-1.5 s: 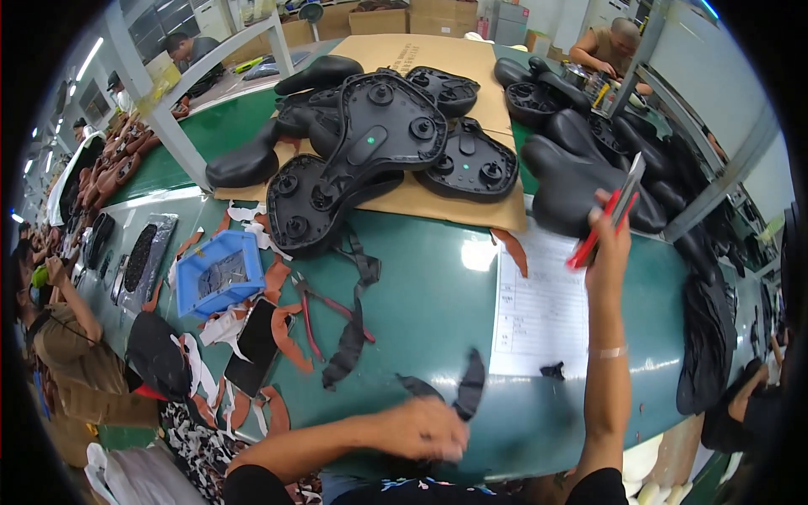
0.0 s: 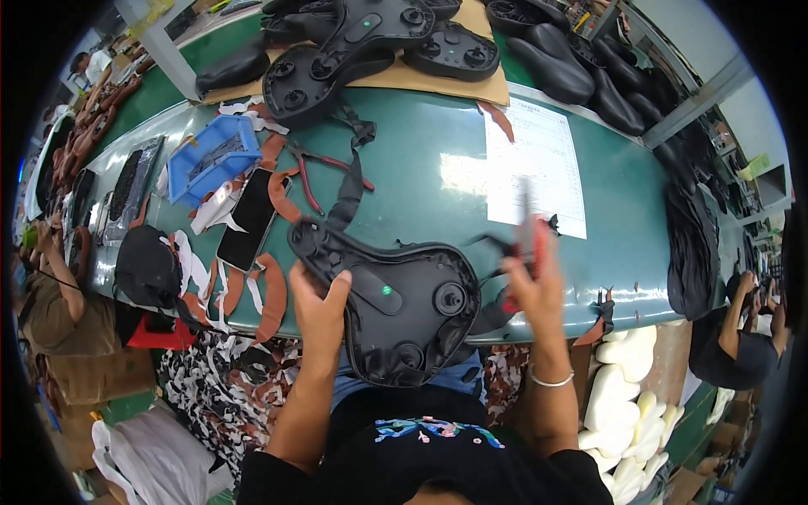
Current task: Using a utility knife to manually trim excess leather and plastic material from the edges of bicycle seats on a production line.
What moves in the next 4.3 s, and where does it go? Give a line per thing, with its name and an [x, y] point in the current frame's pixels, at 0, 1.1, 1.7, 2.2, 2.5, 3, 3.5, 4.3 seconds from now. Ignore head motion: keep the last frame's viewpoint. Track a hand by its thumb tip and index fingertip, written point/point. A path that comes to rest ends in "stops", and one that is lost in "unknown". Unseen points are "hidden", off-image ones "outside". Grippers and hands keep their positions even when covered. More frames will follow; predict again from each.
red utility knife: [526, 250] [513, 297] [515, 262] [504, 284] [505, 339] [511, 301] [523, 334] [601, 153]
black bicycle seat: [398, 303] [417, 298] [420, 305] [437, 305] [427, 283] [394, 281] [461, 313] outside
left hand: [348, 273]/[323, 253] [420, 252]/[404, 241] [417, 256]/[399, 246] [474, 284]/[471, 277] [423, 217]/[416, 226] [232, 222]/[254, 246] [478, 150]/[477, 179] [343, 45]/[360, 53]
right hand: [506, 267]/[528, 226] [525, 329]/[507, 285] [499, 298]/[510, 253] [512, 303]/[515, 261] [521, 373]/[517, 325] [548, 330]/[517, 292] [541, 367]/[536, 325] [582, 154]/[589, 145]

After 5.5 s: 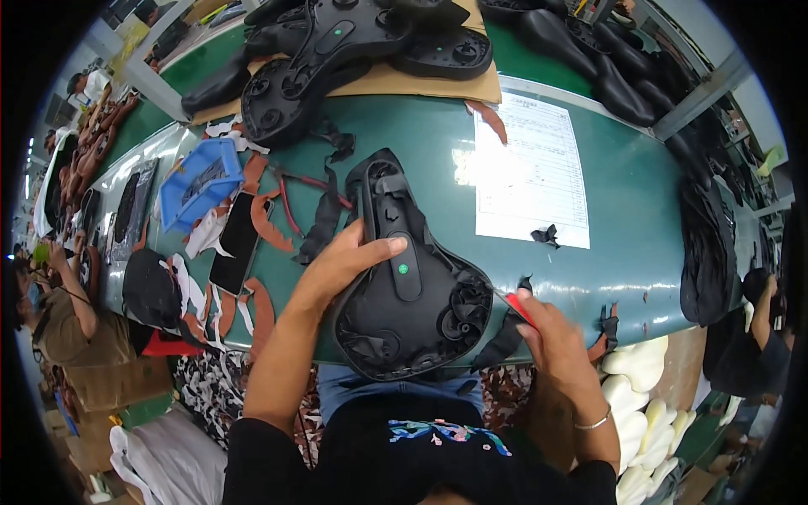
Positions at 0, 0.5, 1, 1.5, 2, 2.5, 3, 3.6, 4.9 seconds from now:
red utility knife: [519, 308] [485, 358] [548, 261] [482, 305] [485, 284] [508, 287] [512, 332] [502, 332] [533, 308]
black bicycle seat: [407, 284] [405, 302] [390, 324] [400, 329] [413, 301] [425, 349] [428, 353] [430, 300] [403, 266]
left hand: [401, 240]/[401, 227] [379, 261]/[378, 246] [340, 306]/[300, 278] [450, 287]/[424, 294] [441, 257]/[424, 242] [348, 285]/[384, 296] [298, 217]/[302, 181] [410, 315]/[375, 259] [472, 299]/[449, 305]
right hand: [518, 329]/[525, 287] [484, 386]/[497, 347] [523, 282]/[534, 252] [502, 336]/[490, 298] [499, 324]/[496, 280] [528, 292]/[488, 274] [543, 377]/[526, 333] [504, 361]/[519, 319] [526, 326]/[539, 294]

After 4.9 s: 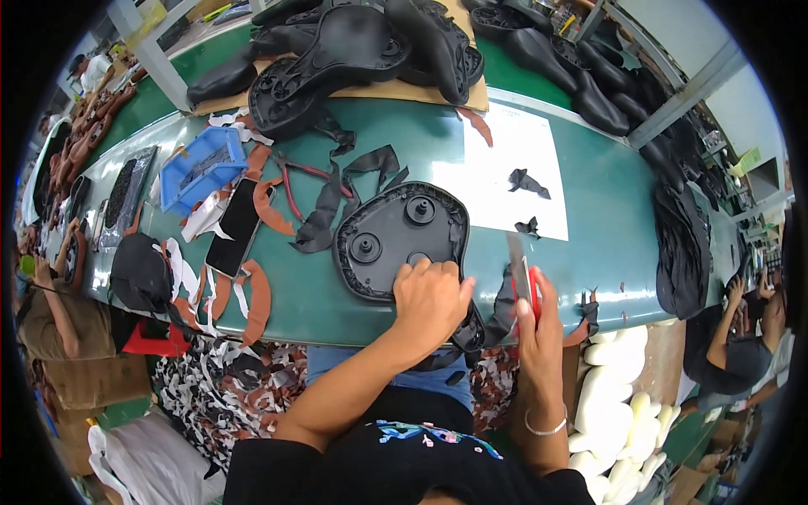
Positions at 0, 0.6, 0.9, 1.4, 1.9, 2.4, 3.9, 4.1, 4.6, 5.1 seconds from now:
red utility knife: [524, 284] [488, 349] [532, 338] [472, 309] [508, 341] [567, 169] [473, 229] [396, 317] [503, 291] [478, 348]
black bicycle seat: [404, 246] [406, 251] [415, 254] [419, 250] [412, 248] [349, 27] [432, 47] stops
black bicycle seat: hidden hidden hidden hidden hidden [543, 36] [522, 156] [441, 214] [407, 271] [404, 290]
left hand: [468, 276]/[447, 283] [425, 263]/[418, 283] [448, 367]/[452, 357] [443, 288]/[447, 280] [403, 163]/[398, 168] [306, 56]/[321, 76] [430, 156]/[445, 159] [396, 189]/[412, 183] [411, 221]/[409, 214] [380, 247]/[379, 241]
right hand: [518, 300]/[529, 272] [499, 374]/[501, 338] [522, 359]/[536, 328] [483, 329]/[457, 296] [517, 353]/[507, 322] [553, 173]/[560, 163] [489, 247]/[489, 212] [417, 331]/[413, 297] [512, 312]/[498, 279] [481, 374]/[497, 334]

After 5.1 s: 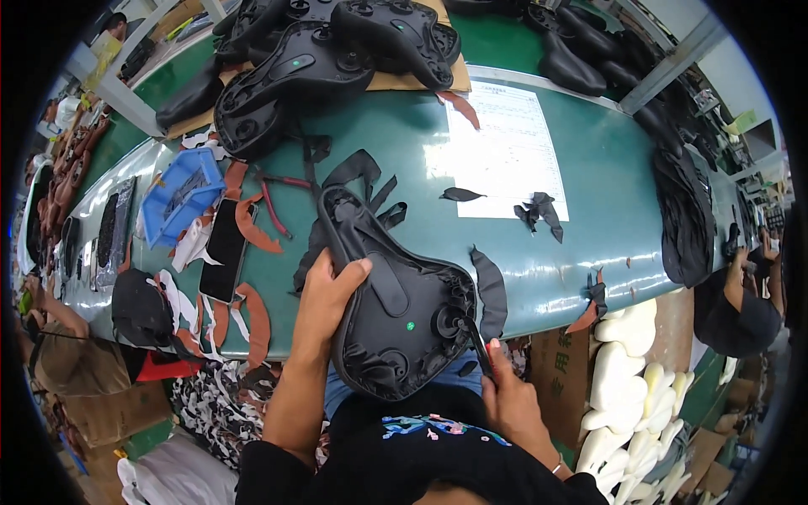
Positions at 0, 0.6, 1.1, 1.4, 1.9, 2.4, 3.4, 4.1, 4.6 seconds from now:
red utility knife: [482, 350] [502, 262] [495, 311] [492, 299] [492, 287] [480, 303] [517, 317] [490, 315] [508, 363]
black bicycle seat: [398, 303] [403, 317] [406, 314] [408, 314] [403, 301] [402, 298] [445, 333] [416, 339] [192, 94]
left hand: [367, 261]/[367, 252] [423, 290]/[404, 251] [419, 227]/[409, 263] [441, 262]/[427, 257] [445, 256]/[424, 244] [431, 223]/[404, 230] [348, 227]/[356, 217] [437, 296]/[414, 281] [305, 225]/[329, 230]
right hand: [487, 374]/[500, 334] [482, 293]/[500, 243] [507, 338]/[499, 300] [509, 329]/[503, 288] [503, 308]/[502, 271] [488, 329]/[489, 287] [544, 346]/[530, 303] [514, 348]/[500, 304] [485, 380]/[500, 354]

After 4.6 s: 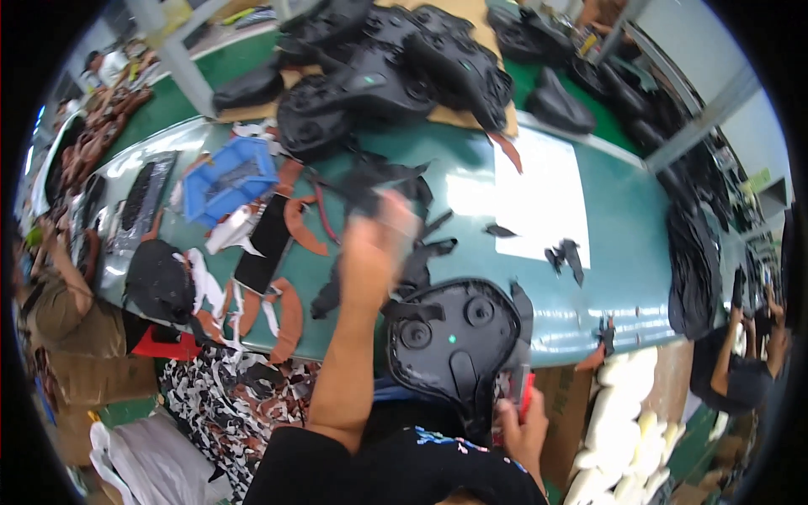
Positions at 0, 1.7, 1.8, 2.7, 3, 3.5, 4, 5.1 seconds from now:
red utility knife: [521, 389] [541, 312] [533, 305] [518, 276] [521, 284] [525, 319] [532, 327] [534, 301]
black bicycle seat: [559, 105] [464, 276] [464, 276] [436, 324] [441, 334] [456, 325] [459, 319] [467, 330]
left hand: [369, 234]/[385, 243] [458, 237]/[449, 229] [463, 236]/[452, 228] [401, 287]/[387, 272] [474, 318]/[472, 287] [471, 281]/[463, 295] [461, 264]/[436, 268] [500, 312]/[508, 302]
right hand: [499, 403]/[514, 380] [539, 331]/[547, 297] [542, 328]/[546, 293] [502, 290]/[523, 254] [497, 305]/[510, 274] [527, 338]/[514, 305] [537, 354]/[525, 314] [519, 319]/[540, 288]

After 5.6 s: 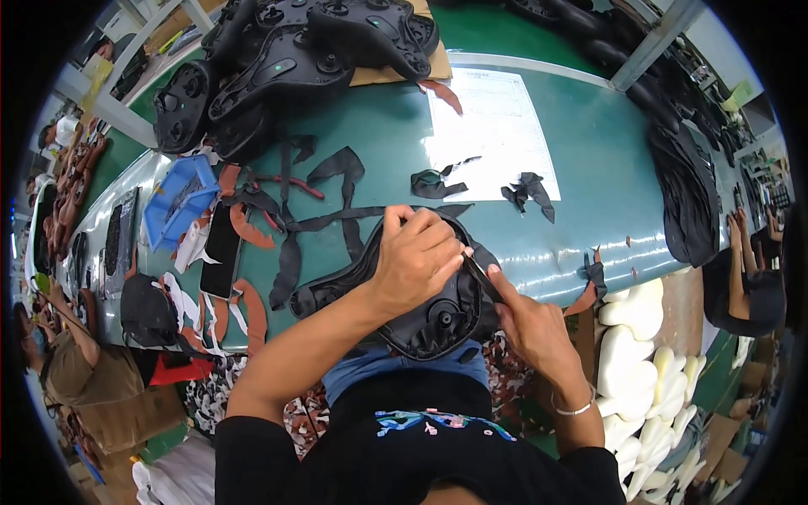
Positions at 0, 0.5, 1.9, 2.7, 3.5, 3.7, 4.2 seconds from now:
red utility knife: [484, 278] [500, 279] [445, 197] [567, 112] [243, 265] [250, 287] [305, 300]
black bicycle seat: [410, 293] [401, 290] [379, 293] [277, 72] [239, 51] stops
red-handled pliers: [271, 191] [271, 191] [271, 191] [271, 191] [312, 232] [324, 244] [356, 274]
long black leather strip: [340, 165] [340, 165] [340, 165] [340, 165] [357, 170] [353, 173] [368, 224]
left hand: [460, 256]/[452, 256] [369, 249]/[349, 236] [356, 306]/[304, 262] [243, 64]/[239, 66] [249, 265]/[262, 256] [256, 289]/[266, 282] [313, 334]/[317, 314]
right hand: [499, 310]/[494, 264] [527, 298]/[505, 263] [430, 232]/[431, 189] [554, 123]/[567, 125] [279, 214]/[293, 182] [334, 233]/[338, 210] [383, 303]/[377, 291]

